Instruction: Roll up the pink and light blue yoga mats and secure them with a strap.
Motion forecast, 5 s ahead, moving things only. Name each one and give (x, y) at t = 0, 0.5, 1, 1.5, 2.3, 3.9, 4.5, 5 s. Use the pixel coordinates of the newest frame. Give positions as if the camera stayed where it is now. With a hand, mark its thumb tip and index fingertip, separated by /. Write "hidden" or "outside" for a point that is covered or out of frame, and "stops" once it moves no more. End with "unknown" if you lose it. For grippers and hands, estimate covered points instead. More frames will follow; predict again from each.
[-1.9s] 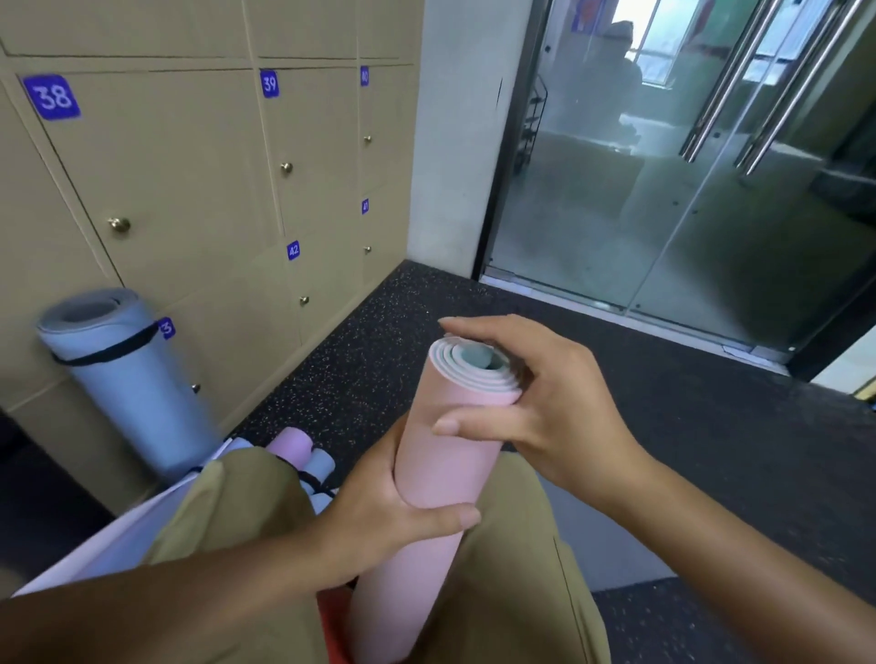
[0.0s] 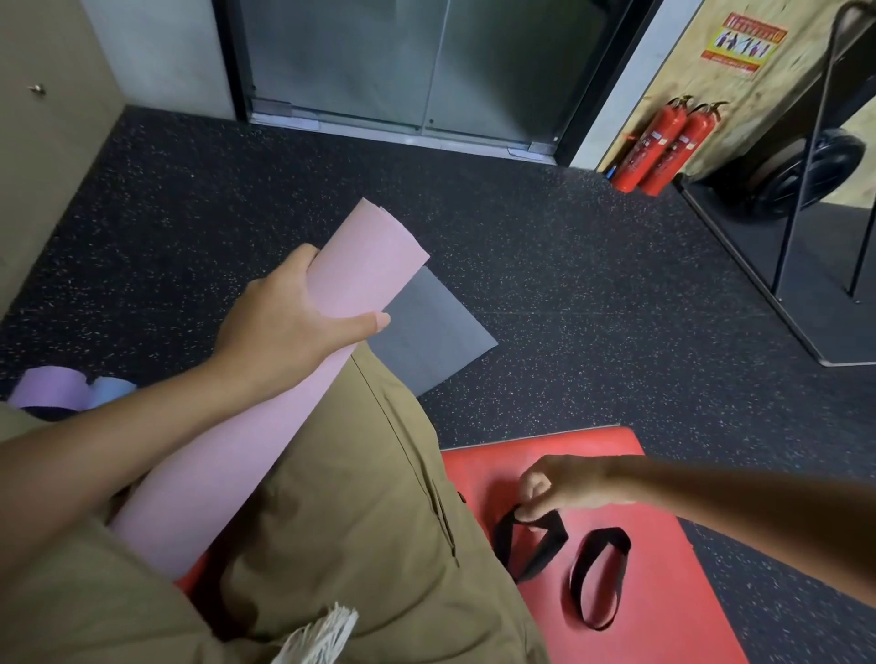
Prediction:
pink yoga mat: (274, 411) (271, 406) (269, 402) (271, 400) (327, 336) (308, 286) (301, 294) (258, 320)
black elastic strap: (528, 542) (494, 482) (446, 361) (385, 353) hidden (379, 441) (414, 373) (428, 328)
left hand: (387, 319)/(331, 290) (384, 319)/(317, 297) (380, 316)/(314, 296) (381, 315)/(315, 292) (405, 295)/(376, 275) (372, 317)/(370, 306) (395, 301)/(374, 301) (385, 305)/(355, 281)
right hand: (511, 508)/(518, 508) (492, 447)/(484, 483) (477, 324)/(434, 339) (424, 316)/(414, 320) (396, 377)/(395, 377) (378, 469)/(392, 455) (417, 385)/(419, 378) (426, 338)/(419, 340)

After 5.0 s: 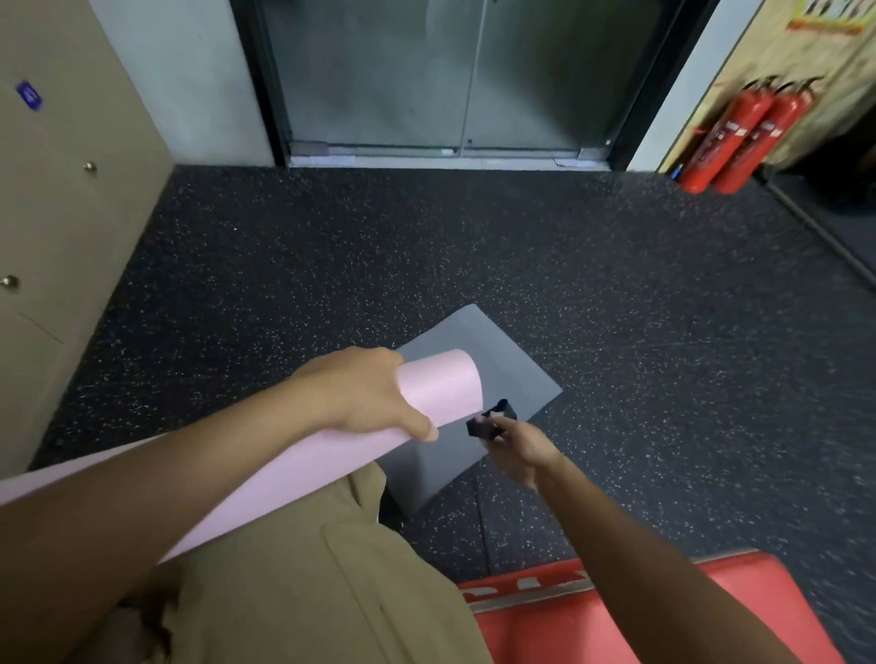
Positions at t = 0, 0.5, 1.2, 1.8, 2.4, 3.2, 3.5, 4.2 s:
pink yoga mat: (281, 475) (215, 459) (218, 462) (247, 458) (295, 581) (244, 601) (244, 592) (247, 561)
black elastic strap: (490, 420) (490, 415) (542, 434) (579, 486) hidden hidden hidden outside
left hand: (441, 437)/(400, 398) (430, 468)/(394, 409) (433, 469)/(395, 402) (475, 462)/(438, 375) outside/(289, 441) outside/(18, 477) outside/(59, 431) (85, 518)/(155, 522)
right hand: (487, 420)/(478, 421) (488, 373)/(455, 390) (517, 419)/(483, 384) (492, 477)/(462, 307) (250, 572)/(202, 436) (65, 647)/(92, 495) outside/(42, 502) (97, 620)/(126, 303)

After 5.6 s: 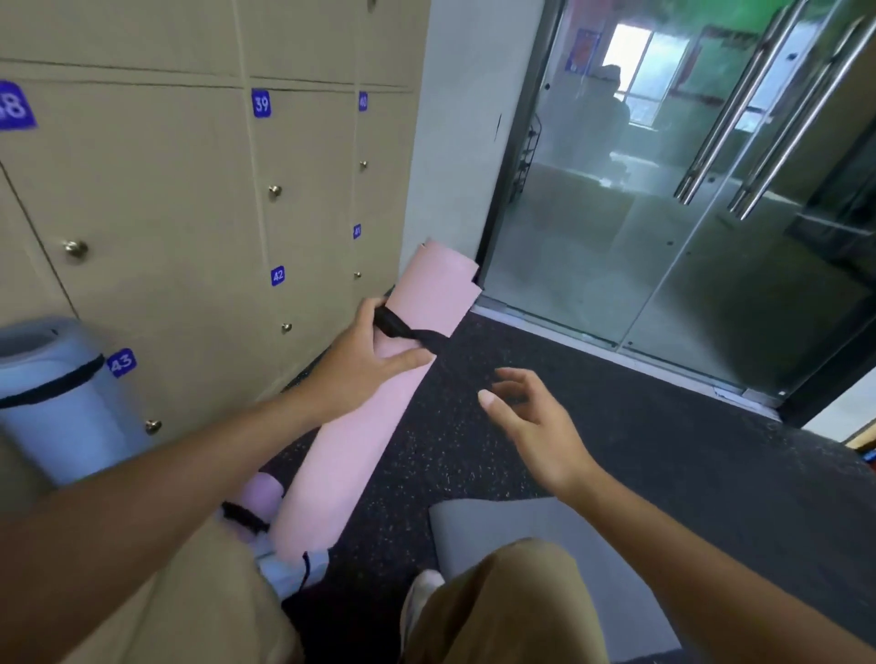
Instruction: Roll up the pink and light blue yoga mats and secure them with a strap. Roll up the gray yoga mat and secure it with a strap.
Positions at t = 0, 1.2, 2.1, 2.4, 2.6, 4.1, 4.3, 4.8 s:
pink yoga mat: (376, 407) (88, 580) (77, 545) stops
black elastic strap: (408, 331) (170, 497) hidden hidden hidden hidden hidden hidden
gray yoga mat: (561, 548) (561, 548) (561, 548) (561, 548) (561, 548) (515, 453) (548, 422) (618, 415)
left hand: (432, 355)/(400, 314) (185, 488)/(152, 468) (387, 459)/(375, 454) (382, 473)/(371, 472) (383, 481)/(371, 483) (431, 456)/(422, 457) (464, 434)/(454, 435) (461, 412)/(454, 390)
right hand: (485, 391)/(494, 368) (385, 448)/(391, 441) (446, 474)/(453, 472) (445, 506)/(454, 498) (439, 515)/(446, 495) (514, 486)/(510, 464) (546, 443)/(543, 416) (581, 336)/(603, 327)

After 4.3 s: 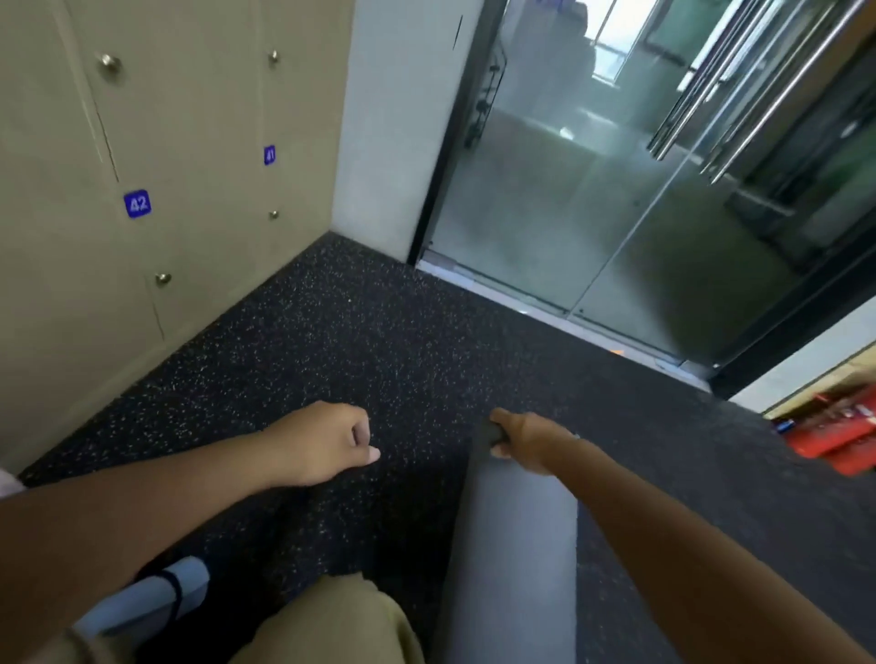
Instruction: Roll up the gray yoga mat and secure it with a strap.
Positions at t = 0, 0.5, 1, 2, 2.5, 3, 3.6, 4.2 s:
gray yoga mat: (517, 555) (465, 550) hidden hidden hidden outside outside outside
left hand: (380, 453)/(366, 454) (357, 459)/(348, 415) (78, 544)/(45, 528) unknown
right hand: (493, 449)/(492, 411) (573, 331)/(611, 317) outside/(565, 575) unknown

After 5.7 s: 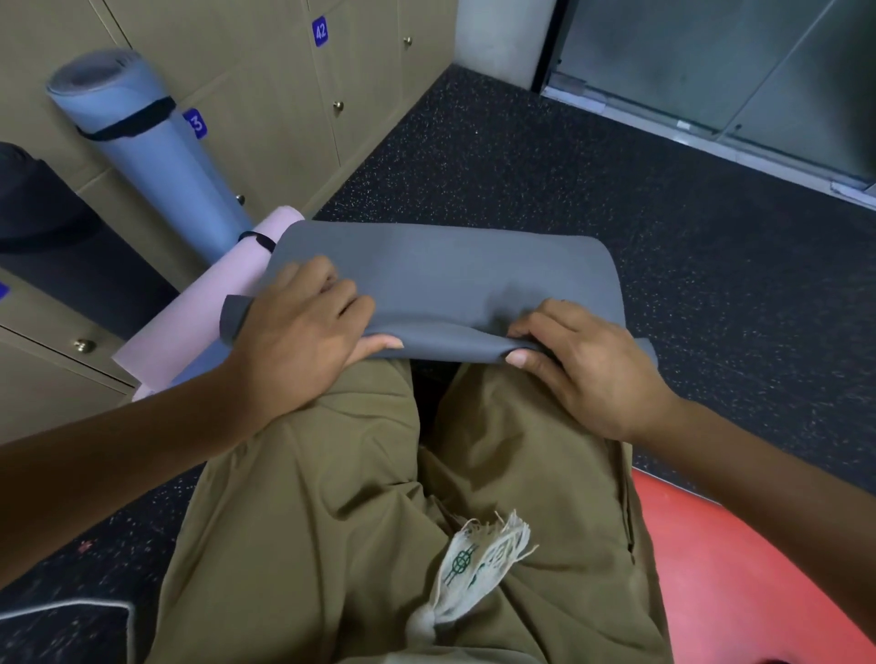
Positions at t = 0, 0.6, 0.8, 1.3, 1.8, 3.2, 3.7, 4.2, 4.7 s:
gray yoga mat: (445, 301) (441, 292) (439, 282) (440, 262) (437, 261) (447, 262) (440, 259) (450, 253) (446, 240)
left hand: (398, 329)/(336, 320) (391, 312)/(325, 327) (391, 305)/(323, 311) (402, 273)/(388, 279) (405, 320)/(395, 296) (415, 292)/(392, 289) (418, 307)/(397, 265) (423, 275)/(399, 268) (417, 240)/(401, 233)
right hand: (515, 347)/(514, 336) (509, 323)/(547, 339) (504, 316)/(549, 334) (505, 286)/(525, 284) (508, 280)/(523, 280) (501, 294)/(518, 280) (502, 274)/(518, 261) (509, 253)/(521, 253) (499, 236)/(509, 249)

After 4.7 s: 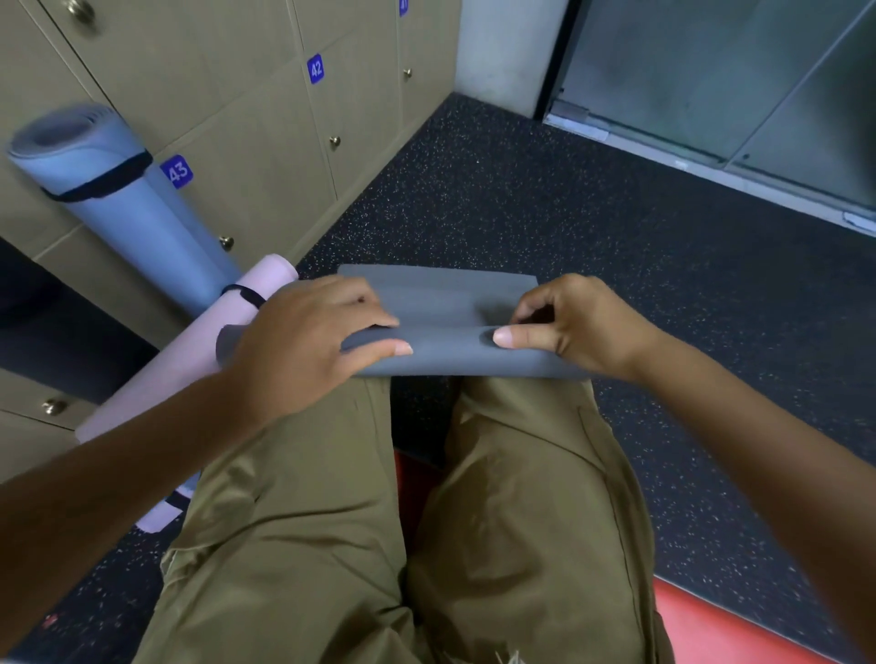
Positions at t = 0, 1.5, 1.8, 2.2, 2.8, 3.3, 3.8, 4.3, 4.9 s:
gray yoga mat: (438, 335) (445, 308) (449, 305) (451, 297) (452, 293) (450, 292) (449, 279) (468, 210) (487, 331)
left hand: (404, 338)/(387, 325) (426, 313)/(391, 303) (421, 291)/(392, 296) (427, 300)/(392, 275) (444, 288)/(393, 287) (434, 316)/(395, 261) (436, 294)/(402, 251) (442, 226)/(403, 168) (433, 393)/(380, 291)
right hand: (499, 337)/(511, 340) (503, 291)/(514, 296) (485, 325)/(521, 293) (484, 292)/(534, 301) (485, 282)/(514, 277) (480, 255)/(514, 291) (496, 312)/(496, 263) (525, 235)/(534, 167) (567, 423)/(565, 295)

